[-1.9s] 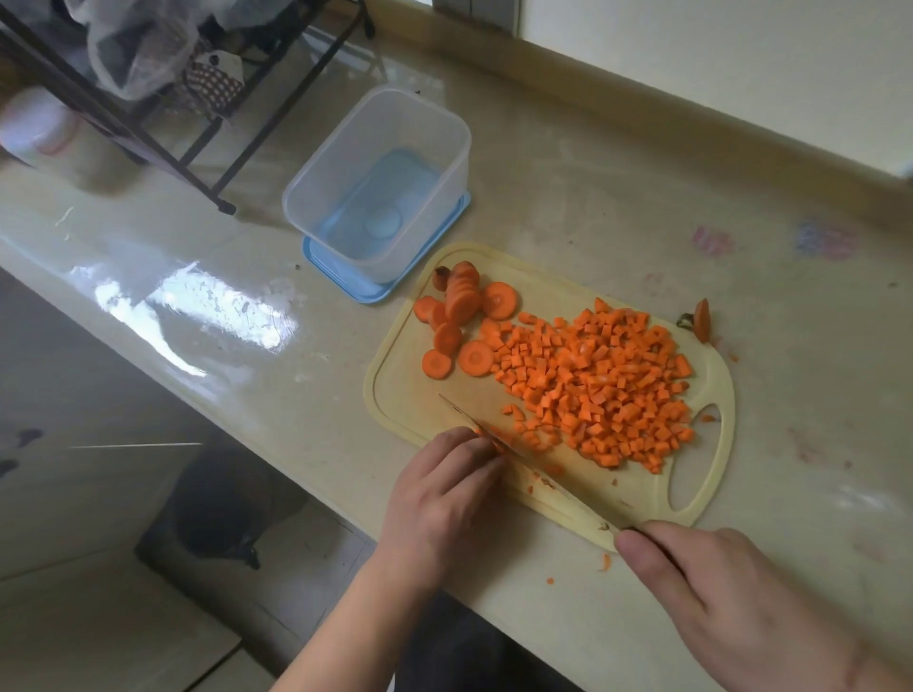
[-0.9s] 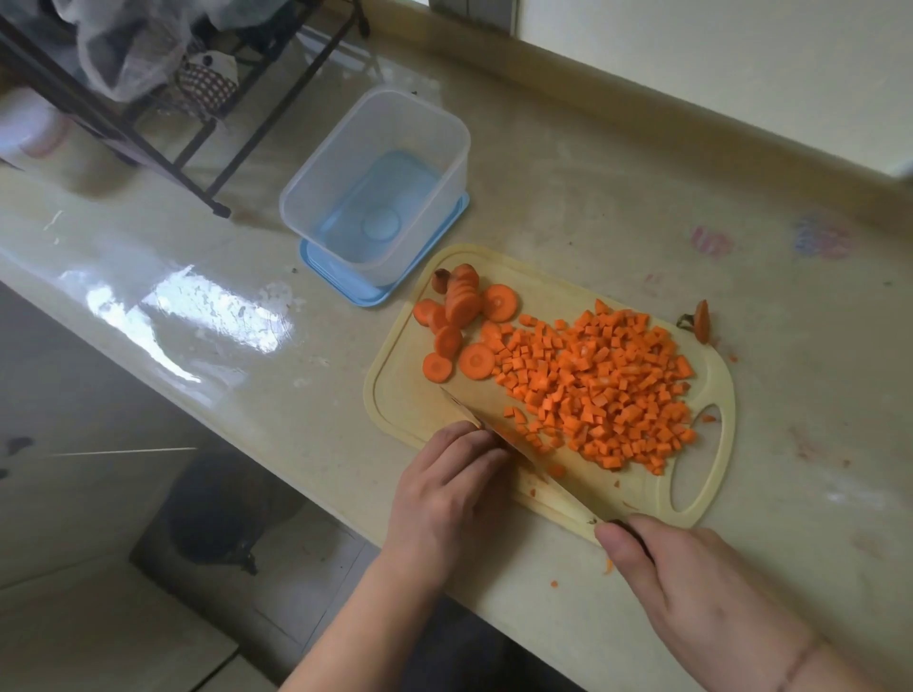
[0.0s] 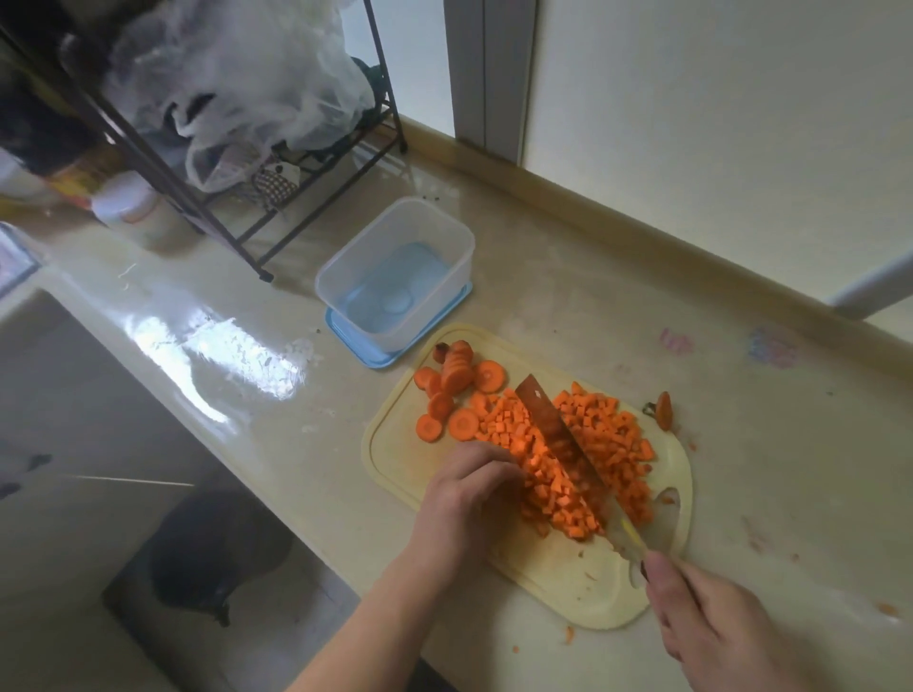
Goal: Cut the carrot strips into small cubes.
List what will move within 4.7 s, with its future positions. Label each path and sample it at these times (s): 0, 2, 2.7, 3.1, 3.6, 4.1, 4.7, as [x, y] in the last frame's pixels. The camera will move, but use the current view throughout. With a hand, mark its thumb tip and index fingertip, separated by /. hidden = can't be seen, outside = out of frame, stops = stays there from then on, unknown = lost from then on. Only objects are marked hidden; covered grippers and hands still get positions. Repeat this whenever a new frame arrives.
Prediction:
cleaver with black handle: [588, 478] hidden [529, 496] [563, 476] [613, 444] [523, 515] [516, 528]
stack of carrot slices: [462, 424] hidden [443, 483] [466, 489] [460, 493] [465, 486] [468, 494]

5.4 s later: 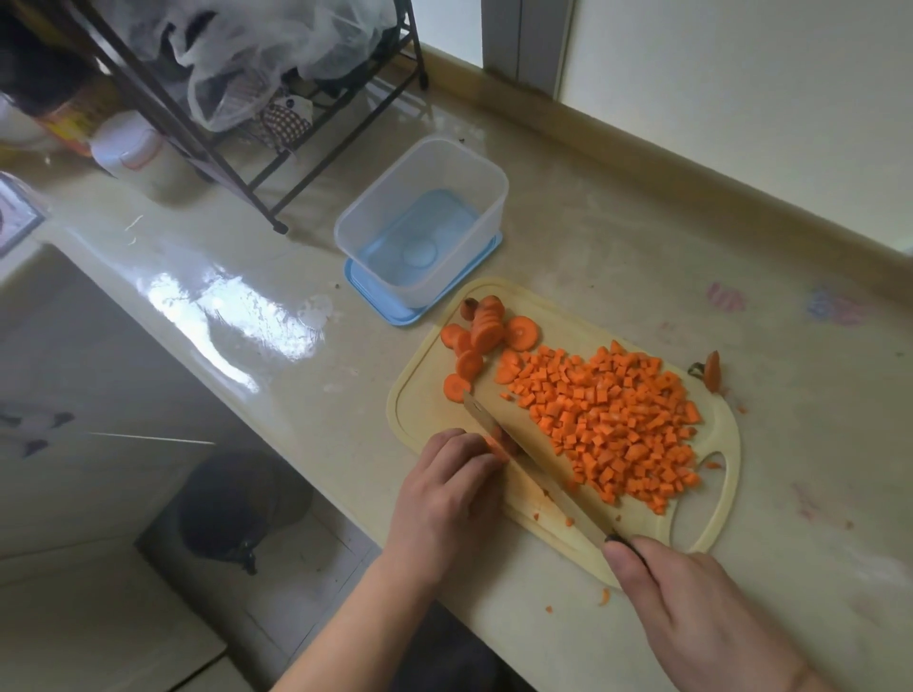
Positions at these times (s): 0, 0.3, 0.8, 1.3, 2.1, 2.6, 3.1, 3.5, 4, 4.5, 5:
cleaver with black handle: [548, 482] [547, 499] [537, 494] [519, 476] [522, 480] [595, 478] [607, 488] [608, 490] [613, 488] [578, 499] [576, 492]
stack of carrot slices: [496, 449] [496, 460] [490, 463] [486, 455] [487, 456] [502, 453] [503, 453] [498, 448] [499, 456] [518, 467] [521, 471]
left hand: [495, 467]/[494, 454] [495, 471]/[495, 457] [490, 468]/[488, 457] [489, 470]/[487, 460] [488, 468]/[486, 464] [486, 457]/[493, 428] [510, 453]/[505, 442] [483, 432]/[505, 422] [493, 444]/[506, 433] [515, 475]/[513, 463] [519, 475]/[506, 457]
right hand: [640, 556]/[616, 570] [662, 591]/[605, 573] [625, 566]/[606, 584] [596, 534]/[604, 580] [595, 547]/[598, 589] [700, 576]/[683, 597] [727, 591]/[684, 609] [719, 589]/[699, 618] [728, 593]/[686, 590] [672, 596]/[652, 614] [674, 588]/[661, 607]

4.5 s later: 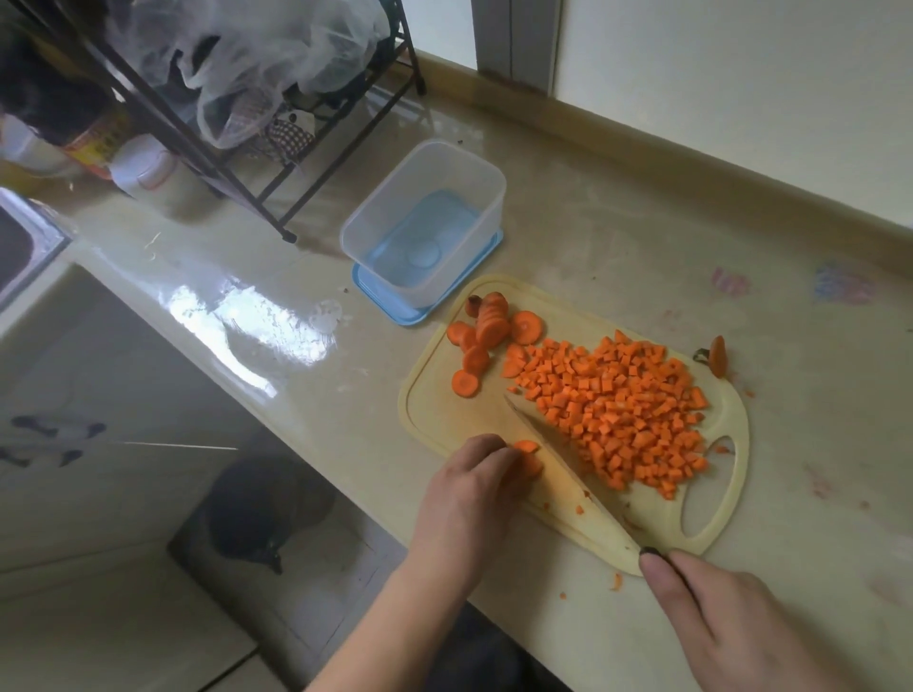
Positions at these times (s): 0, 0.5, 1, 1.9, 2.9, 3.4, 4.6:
cleaver with black handle: [585, 485] [582, 479] [593, 509] [571, 501] [535, 479] [594, 436] [646, 477]
stack of carrot slices: [526, 458] [530, 461] [536, 468] [534, 467] [531, 472] [562, 436] hidden
left hand: [523, 466]/[522, 454] [528, 465]/[516, 449] [522, 479]/[529, 462] [520, 485]/[528, 468] [517, 497]/[524, 475] [531, 442]/[546, 435] [514, 335]/[543, 303]
right hand: [675, 573]/[663, 596] [677, 566]/[671, 588] [708, 602]/[661, 582] [678, 596]/[643, 587] [617, 543]/[619, 574] [659, 509]/[671, 552] [738, 531]/[728, 553]

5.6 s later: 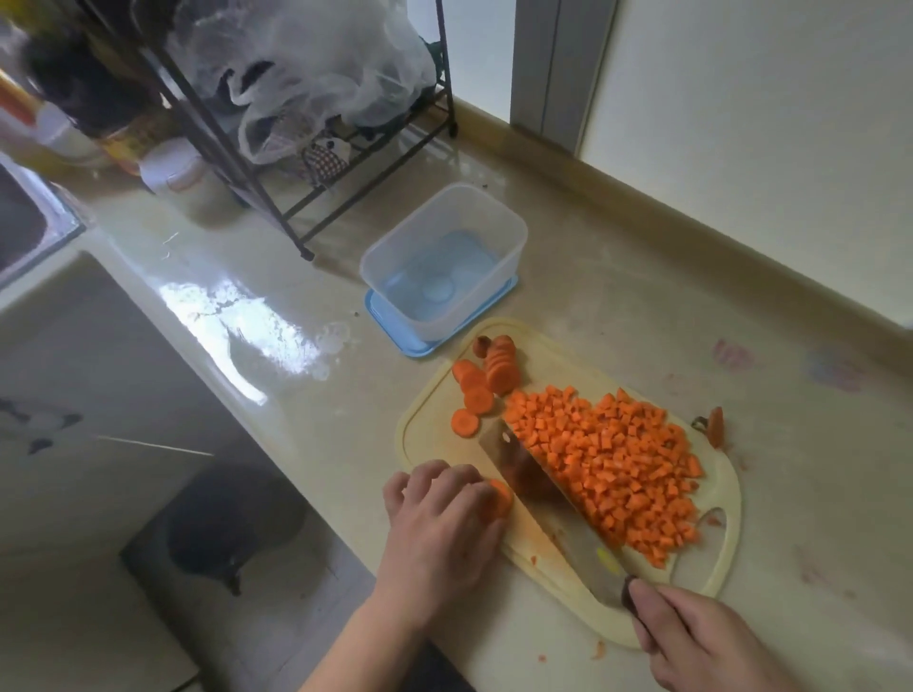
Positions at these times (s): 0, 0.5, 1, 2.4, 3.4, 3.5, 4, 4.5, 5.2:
cleaver with black handle: [565, 528] [575, 510] [568, 518] [559, 557] [531, 529] [542, 537] [527, 540] [531, 548] [503, 519]
stack of carrot slices: [495, 498] [521, 505] [516, 497] [509, 515] [506, 495] stops
left hand: [500, 516]/[494, 490] [527, 522]/[523, 490] [527, 518]/[521, 501] [514, 519]/[511, 507] [503, 522]/[506, 511] [507, 521]/[506, 510] [494, 523]/[494, 519] [477, 525]/[486, 519] [482, 522]/[490, 523]
right hand: [603, 579]/[632, 635] [619, 587]/[634, 647] [552, 609]/[564, 622] [680, 685]/[613, 638] [614, 617]/[592, 631] [622, 622]/[605, 648] [614, 633]/[591, 640] [612, 638]/[606, 665] [586, 612]/[575, 637]

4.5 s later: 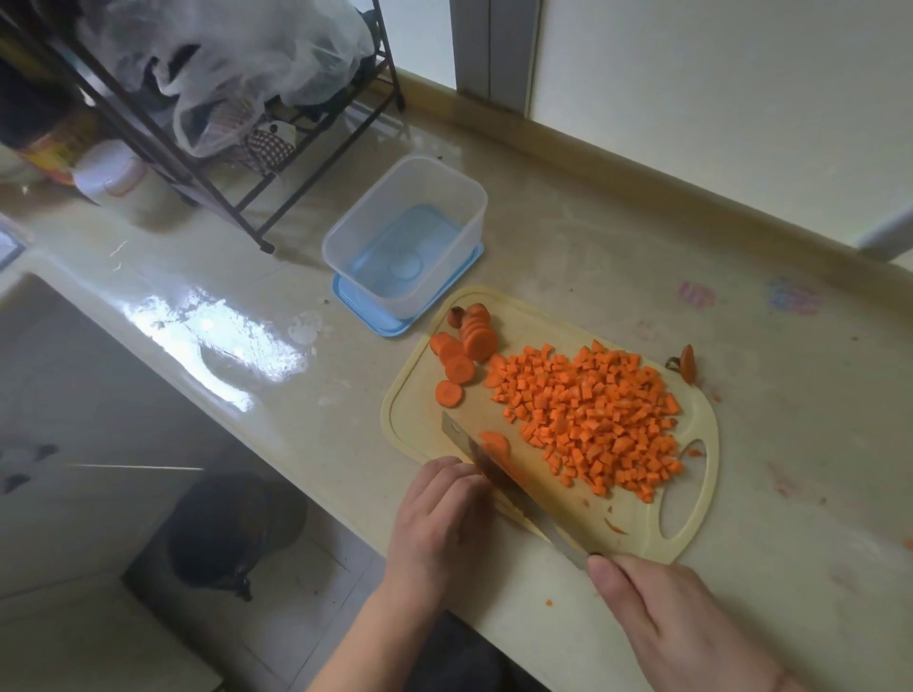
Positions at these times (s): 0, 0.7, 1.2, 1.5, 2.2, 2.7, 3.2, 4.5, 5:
cleaver with black handle: [525, 501] [495, 477] [597, 477] [583, 515] [560, 487] [535, 478] [552, 477] [534, 462] [549, 500]
stack of carrot slices: [494, 459] [497, 463] [499, 464] [512, 475] [512, 473] [505, 475] [509, 464] [516, 460] [510, 468]
left hand: [473, 490]/[480, 483] [478, 487]/[485, 486] [475, 475]/[490, 432] [501, 469]/[506, 441] [508, 485]/[498, 460] [511, 477]/[497, 463] [513, 477]/[494, 446] [509, 485]/[510, 470] [502, 485]/[506, 469]
right hand: [609, 567]/[608, 597] [581, 547]/[577, 577] [674, 558]/[672, 606] [643, 585]/[623, 603] [621, 574]/[615, 605] [588, 544]/[592, 585] [602, 544]/[625, 601] [597, 521]/[605, 570] [635, 577]/[629, 605]

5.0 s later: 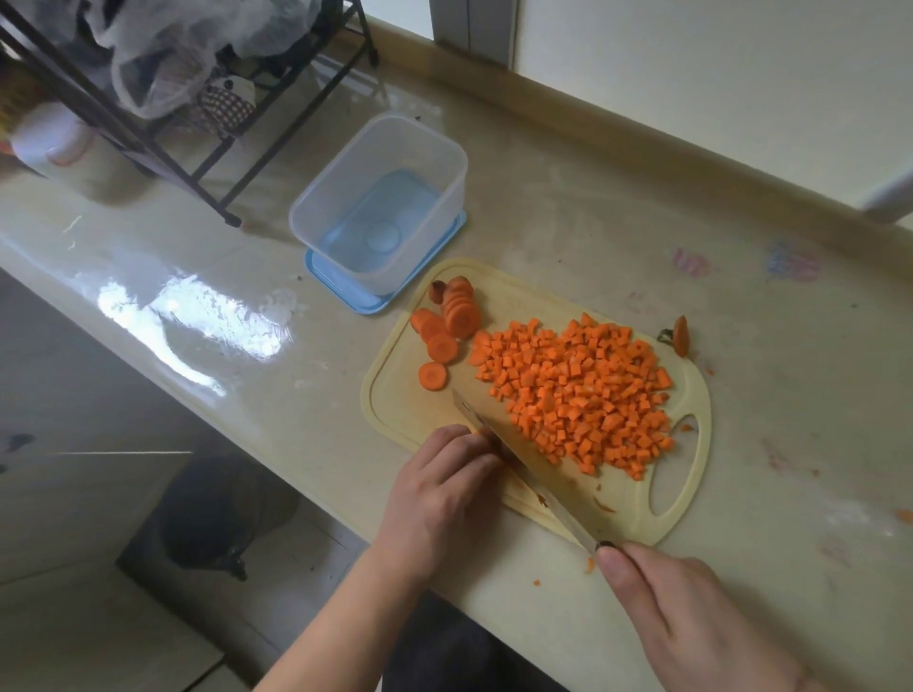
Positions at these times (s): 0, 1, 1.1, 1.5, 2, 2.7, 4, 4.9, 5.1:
cleaver with black handle: [535, 482] [530, 487] [516, 476] [536, 457] [515, 488] [586, 470] [582, 449] [547, 451] [536, 448]
stack of carrot slices: [496, 448] [493, 454] [495, 457] [536, 431] hidden hidden hidden hidden hidden
stack of carrot slices: [462, 318] [462, 318] [462, 318] [462, 318] [462, 318] [462, 318] [472, 320] [451, 432] [466, 431]
left hand: [488, 466]/[492, 450] [482, 474]/[491, 457] [483, 473]/[490, 456] [479, 460]/[485, 450] [406, 450]/[421, 415] [380, 411]/[398, 384] [458, 329]/[463, 322] [443, 424]/[445, 416] [469, 437]/[456, 409]
right hand: [624, 562]/[617, 585] [618, 569]/[601, 581] [597, 549]/[591, 575] [598, 520]/[623, 581] [614, 554]/[615, 575] [645, 528]/[648, 533] [625, 541]/[644, 592] [604, 489]/[615, 556] [587, 495]/[602, 565]

